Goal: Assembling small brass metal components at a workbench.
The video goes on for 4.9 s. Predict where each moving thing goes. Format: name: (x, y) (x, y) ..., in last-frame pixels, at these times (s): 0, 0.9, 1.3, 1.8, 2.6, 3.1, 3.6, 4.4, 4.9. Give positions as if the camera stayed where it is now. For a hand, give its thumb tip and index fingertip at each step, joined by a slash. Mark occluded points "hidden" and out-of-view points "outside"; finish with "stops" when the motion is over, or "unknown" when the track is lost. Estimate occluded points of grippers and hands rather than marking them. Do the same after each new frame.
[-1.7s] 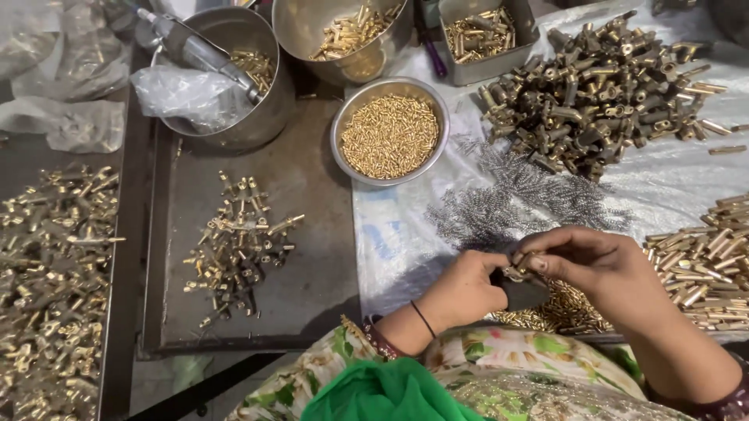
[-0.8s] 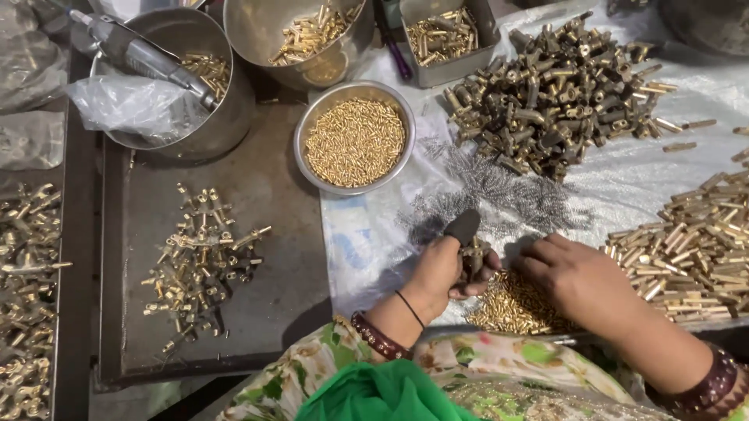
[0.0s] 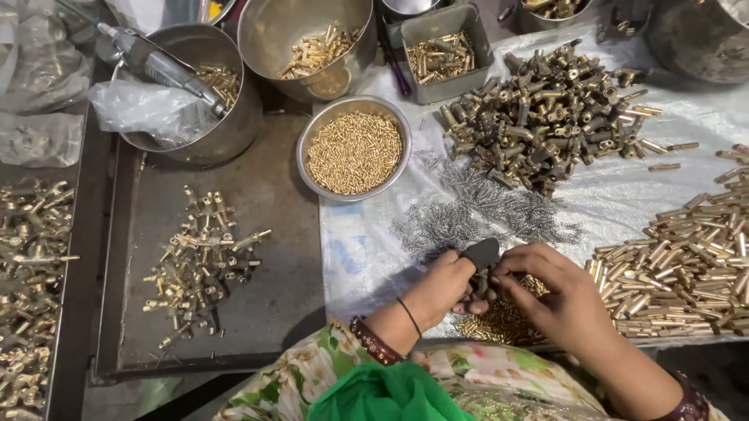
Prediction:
brass valve body: hidden (493, 250) (503, 276) (497, 270) (493, 267) (493, 271) (504, 280) (508, 288) (485, 289)
brass hexagonal sleeve: hidden hidden hidden hidden (655, 177) (591, 215) (515, 273) (514, 279) hidden
left hand: (483, 253)/(492, 279) (496, 266)/(501, 250) (514, 292)/(525, 283) (499, 291)/(512, 275) (494, 290)/(516, 263) (496, 292)/(509, 275) (506, 298)/(504, 269) (508, 310)/(521, 302) (494, 267)/(509, 286)
right hand: (505, 285)/(504, 271) (579, 211)/(580, 194) (568, 227)/(569, 213) (536, 277)/(529, 264) (642, 177)/(645, 159) (589, 226)/(591, 194) (533, 272)/(529, 261) (526, 285)/(519, 274) (576, 284)/(563, 263)

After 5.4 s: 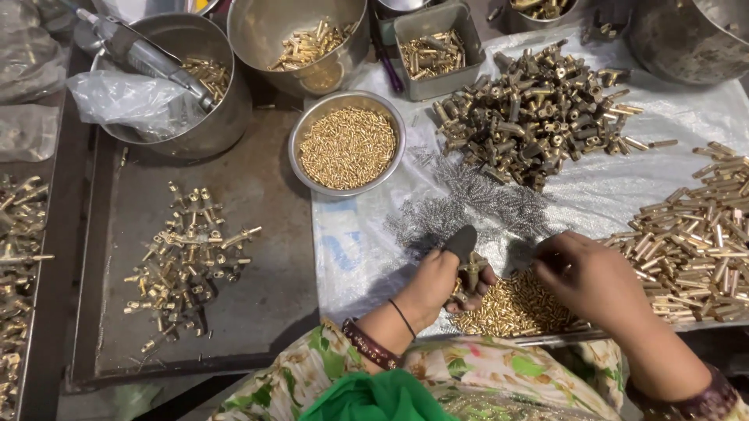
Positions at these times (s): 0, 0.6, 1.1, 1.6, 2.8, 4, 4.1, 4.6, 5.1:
brass valve body: hidden hidden (550, 181) (472, 256) (483, 267) (487, 275) (489, 278) (483, 278) (471, 275)
brass hexagonal sleeve: hidden hidden hidden hidden hidden (517, 263) (504, 268) (496, 272) hidden
left hand: (466, 239)/(487, 279) (482, 254)/(493, 273) (481, 259)/(491, 277) (482, 279)/(488, 252) (488, 284)/(491, 263) (486, 295)/(493, 272) (485, 299)/(497, 276) (485, 297)/(496, 277) (477, 256)/(491, 264)
right hand: (541, 269)/(549, 255) (496, 286)/(499, 272) (558, 173)/(564, 165) (578, 218)/(576, 203) (513, 268)/(510, 252) (538, 259)/(529, 244) (523, 263)/(514, 249) (513, 279)/(506, 260) (527, 255)/(526, 231)

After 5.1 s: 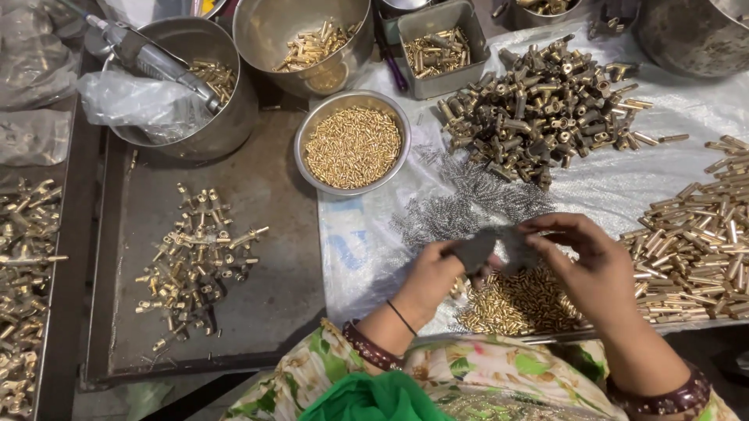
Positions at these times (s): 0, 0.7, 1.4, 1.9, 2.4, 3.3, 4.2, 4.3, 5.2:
brass valve body: (474, 275) (456, 265) (458, 281) (392, 253) (353, 241) (264, 214) stops
brass valve body: hidden hidden hidden hidden (536, 152) (453, 242) (466, 258) (470, 260) (483, 279)
left hand: (480, 256)/(495, 263) (459, 234)/(475, 259) (462, 244)/(473, 253) (392, 229)/(405, 239) (372, 227)/(383, 197) (457, 260)/(468, 240) (474, 277)/(492, 260) (474, 278)/(493, 261) (488, 301)/(505, 278)
right hand: (531, 254)/(529, 230) (491, 272)/(494, 258) (482, 274)/(483, 260) (506, 260)/(508, 250) (536, 158)/(537, 136) (498, 272)/(487, 245) (602, 245)/(609, 231) (600, 239)/(606, 224) (507, 265)/(501, 261)

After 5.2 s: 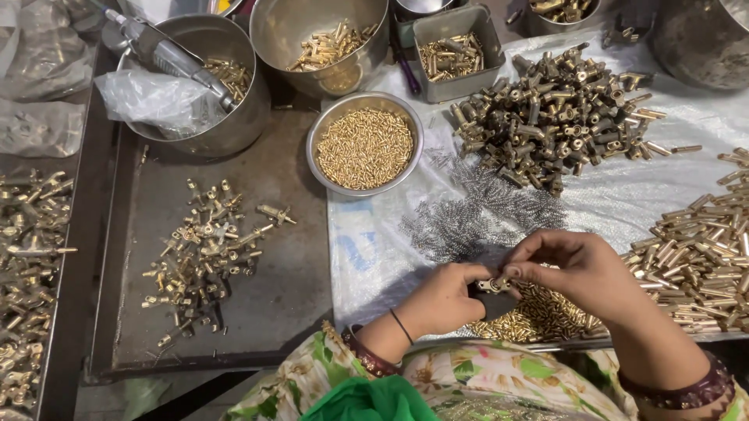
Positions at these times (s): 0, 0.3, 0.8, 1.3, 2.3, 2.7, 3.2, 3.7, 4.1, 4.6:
brass valve body: (493, 284) (491, 287) (479, 292) (456, 271) (463, 280) hidden hidden hidden hidden hidden
brass valve body: hidden hidden hidden hidden hidden (547, 181) (468, 251) (473, 264) (482, 269) (475, 262)
left hand: (497, 306)/(515, 284) (503, 309)/(512, 293) (486, 275)/(496, 291) (457, 241)/(472, 268) (463, 249)/(476, 263) (480, 257)/(480, 282) (477, 274)/(486, 241) (480, 281)/(493, 262) (484, 288)/(491, 266) (475, 283)/(497, 266)
right hand: (518, 271)/(512, 267) (506, 285)/(501, 268) (505, 289)/(499, 270) (500, 285)/(490, 267) (487, 276)/(488, 264) (538, 203)/(538, 192) (570, 193)/(572, 174) (561, 190)/(569, 178) (504, 273)/(497, 257) (608, 263)/(619, 249)

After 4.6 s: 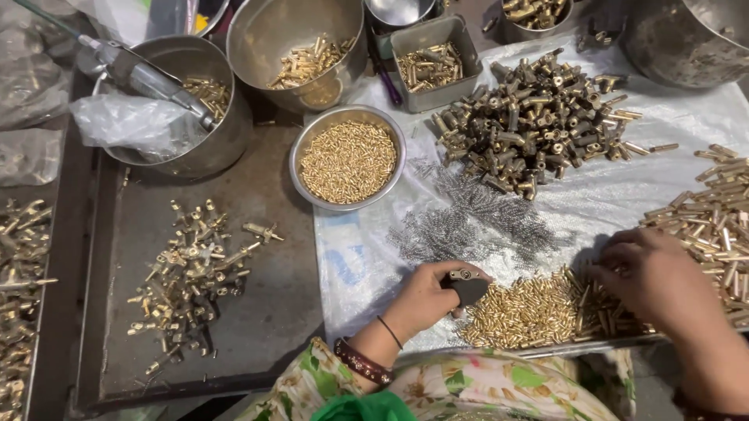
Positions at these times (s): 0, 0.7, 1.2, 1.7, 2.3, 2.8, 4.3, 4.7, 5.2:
brass valve body: (466, 275) (465, 280) (474, 283) (476, 289) (457, 294) (454, 289) hidden hidden hidden
brass valve body: hidden hidden hidden hidden hidden hidden (456, 262) (426, 251) (464, 284)
brass hexagonal sleeve: hidden (602, 259) (487, 281) (483, 280) hidden hidden hidden hidden hidden
left hand: (466, 296)/(488, 278) (465, 304)/(485, 289) (466, 306)/(481, 285) (468, 310)/(480, 288) (464, 277)/(479, 288) (456, 258)/(473, 284) (460, 279)/(462, 256) (443, 260)/(447, 248) (466, 300)/(478, 283)
right hand: (597, 270)/(607, 255) (583, 264)/(590, 248) (503, 282)/(489, 273) (494, 272)/(492, 275) (508, 278)/(510, 266) (498, 298)/(491, 274) (484, 264)/(485, 245) (462, 307)/(462, 283) (495, 278)/(488, 260)

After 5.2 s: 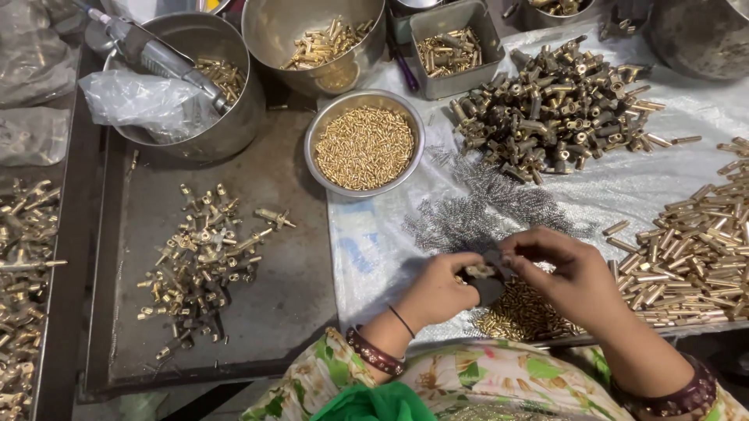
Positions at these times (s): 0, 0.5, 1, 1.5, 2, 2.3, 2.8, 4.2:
brass valve body: (480, 270) (479, 267) (486, 283) (483, 271) (487, 275) (481, 275) (475, 290) (462, 281)
left hand: (482, 286)/(495, 270) (481, 287)/(492, 273) (493, 296)/(507, 284) (485, 287)/(499, 279) (490, 292)/(491, 280) (492, 291)/(493, 286) (485, 270)/(493, 284) (465, 250)/(477, 266)
right hand: (514, 264)/(506, 246) (525, 256)/(522, 253) (623, 238)/(618, 218) (523, 265)/(514, 253) (510, 258)/(502, 253) (502, 268)/(495, 260) (498, 278)/(489, 264) (482, 274)/(488, 262)

